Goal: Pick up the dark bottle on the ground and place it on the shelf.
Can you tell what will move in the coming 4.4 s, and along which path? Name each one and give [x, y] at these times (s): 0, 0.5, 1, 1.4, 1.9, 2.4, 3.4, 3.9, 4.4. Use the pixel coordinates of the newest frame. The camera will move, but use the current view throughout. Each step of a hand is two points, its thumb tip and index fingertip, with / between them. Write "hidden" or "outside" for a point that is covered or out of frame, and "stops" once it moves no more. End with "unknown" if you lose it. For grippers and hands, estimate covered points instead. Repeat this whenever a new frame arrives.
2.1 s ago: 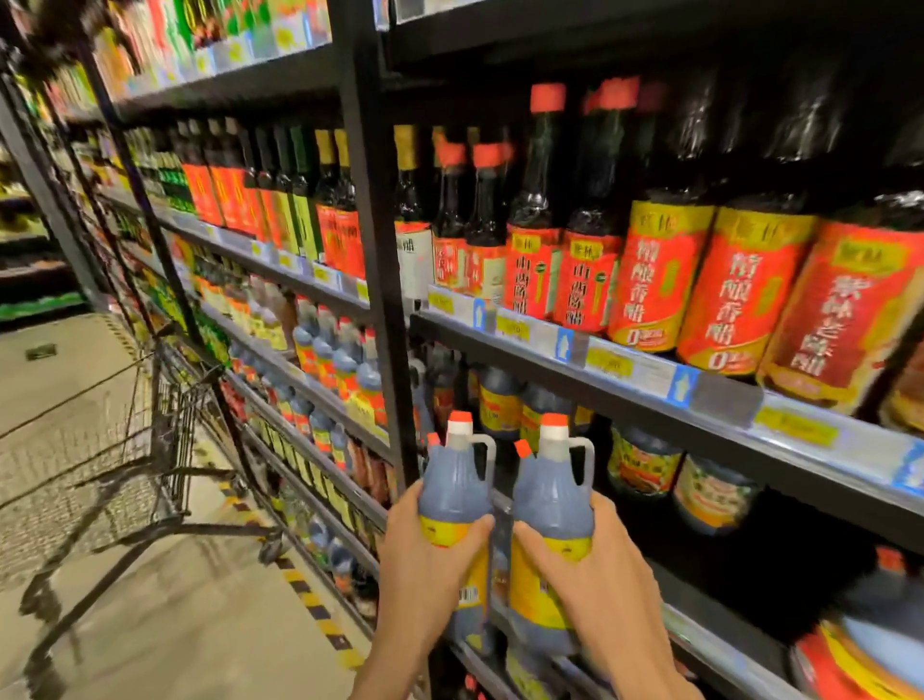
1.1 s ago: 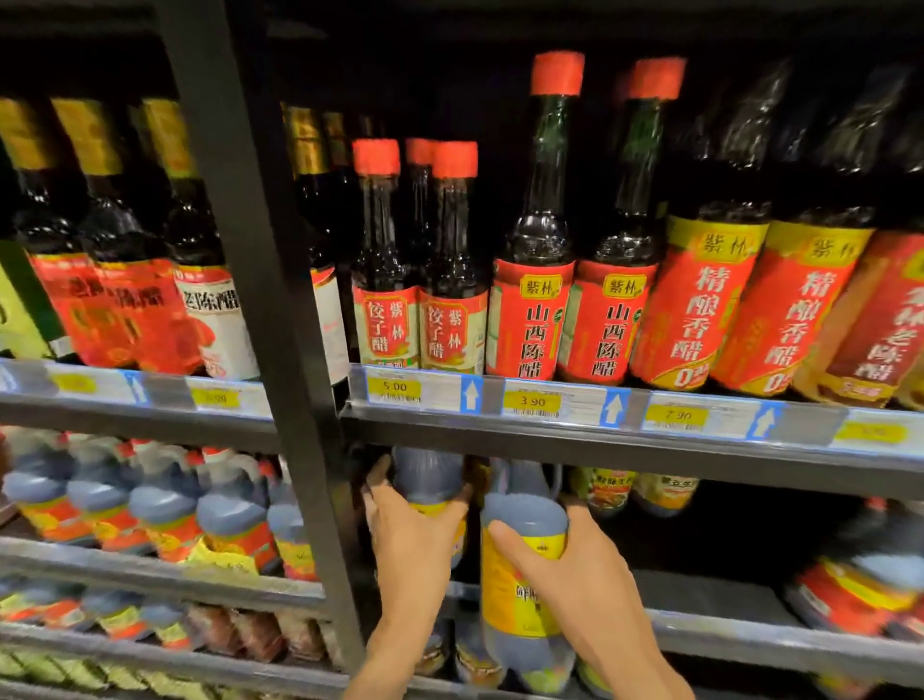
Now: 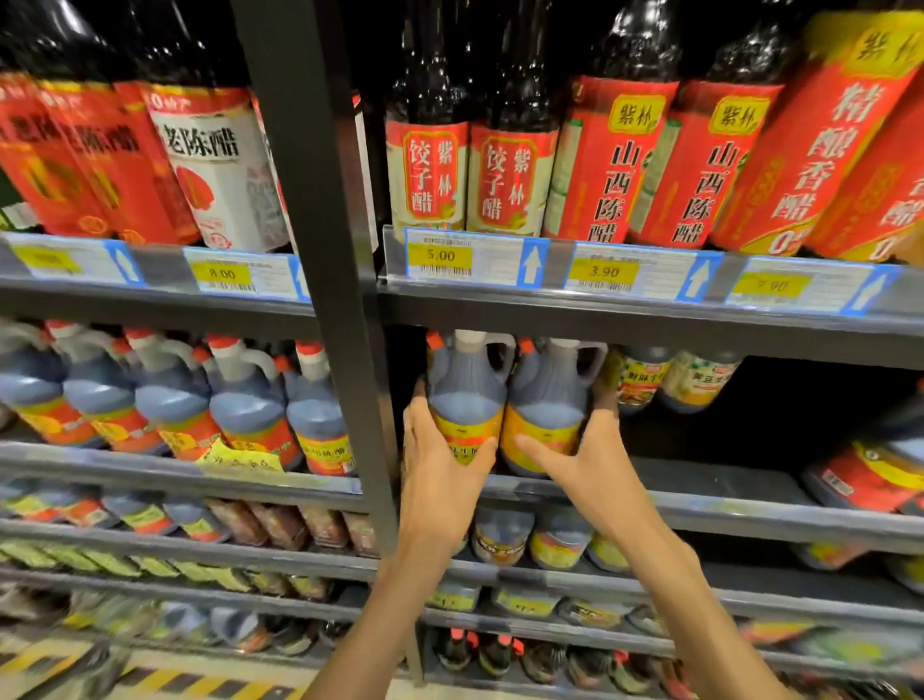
dark soy sauce jug with yellow label: [466, 407] [462, 394] [457, 388] [455, 391] [455, 397] [448, 400] stops
dark soy sauce jug with yellow label: [546, 408] [540, 399] [537, 393] [537, 394] [534, 404] stops
left hand: [493, 433]/[420, 381] [488, 437]/[409, 390] [484, 436]/[413, 390] [481, 435]/[414, 390] [481, 435]/[402, 386] [603, 577]/[559, 495] unknown
right hand: [520, 443]/[566, 407] [513, 445]/[566, 403] [508, 444]/[564, 407] [513, 443]/[559, 398] [508, 446]/[560, 399] [685, 612]/[719, 510] unknown

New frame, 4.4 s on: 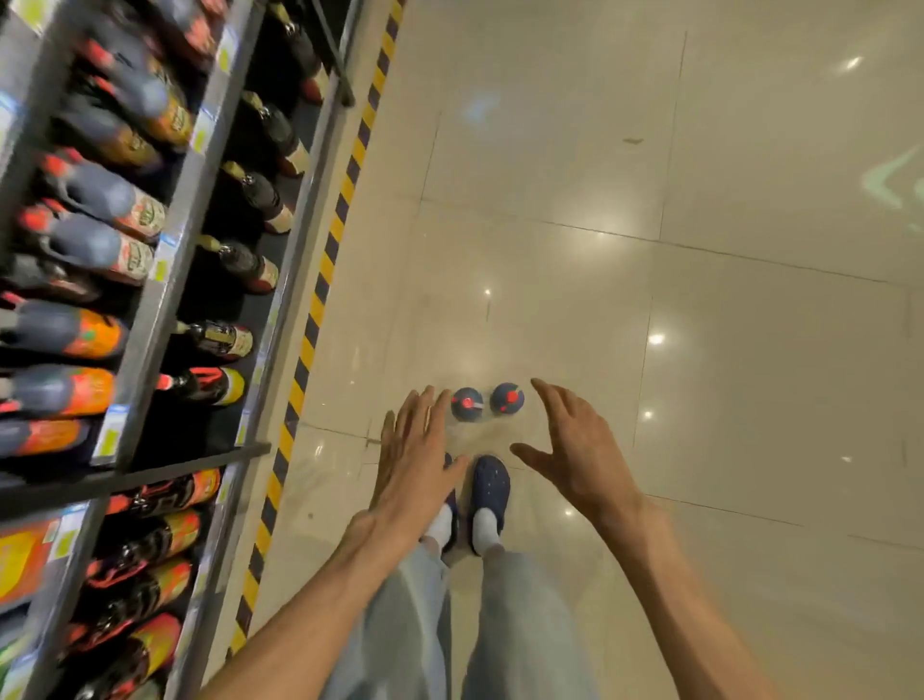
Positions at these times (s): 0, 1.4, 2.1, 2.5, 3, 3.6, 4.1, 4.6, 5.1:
dark soy sauce jug with cream and green label: [466, 404] [453, 401] [414, 394] [325, 390] outside hidden hidden hidden hidden
dark soy sauce jug with cream and green label: [507, 398] [504, 398] [483, 380] [418, 350] [10, 570] hidden hidden hidden hidden
left hand: [468, 443]/[440, 385] [465, 407]/[440, 388] [430, 395]/[397, 387] [353, 386]/[292, 384] outside unknown
right hand: [511, 447]/[533, 382] [497, 420]/[516, 383] [466, 391]/[485, 370] [386, 377]/[416, 347] outside unknown

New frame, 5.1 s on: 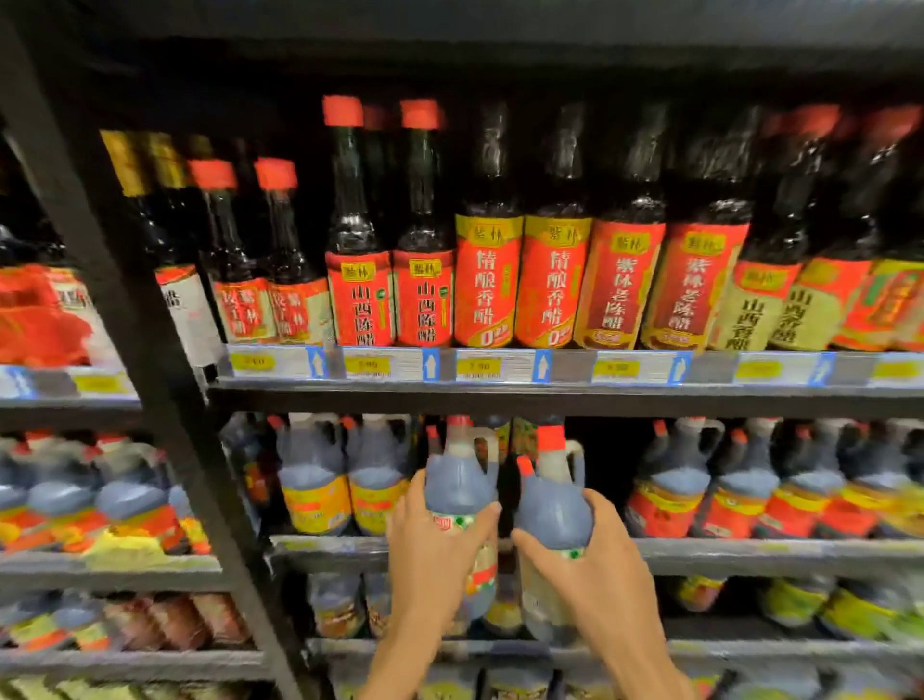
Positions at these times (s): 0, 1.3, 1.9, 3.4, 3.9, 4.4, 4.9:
dark soy sauce jug with cream and green label: [461, 520] [469, 463] [466, 462] [460, 468] [453, 469] stops
dark soy sauce jug with cream and green label: [553, 531] [567, 469] [552, 470] [529, 469] [522, 469] stops
left hand: [499, 498]/[432, 472] [505, 479]/[431, 440] [491, 497]/[430, 453] [480, 510]/[421, 478] [467, 514]/[416, 480] stops
right hand: [510, 534]/[573, 487] [528, 441]/[591, 446] [531, 499]/[574, 456] [506, 510]/[548, 468] [498, 511]/[542, 473] [496, 510]/[543, 469] [499, 509]/[541, 465]

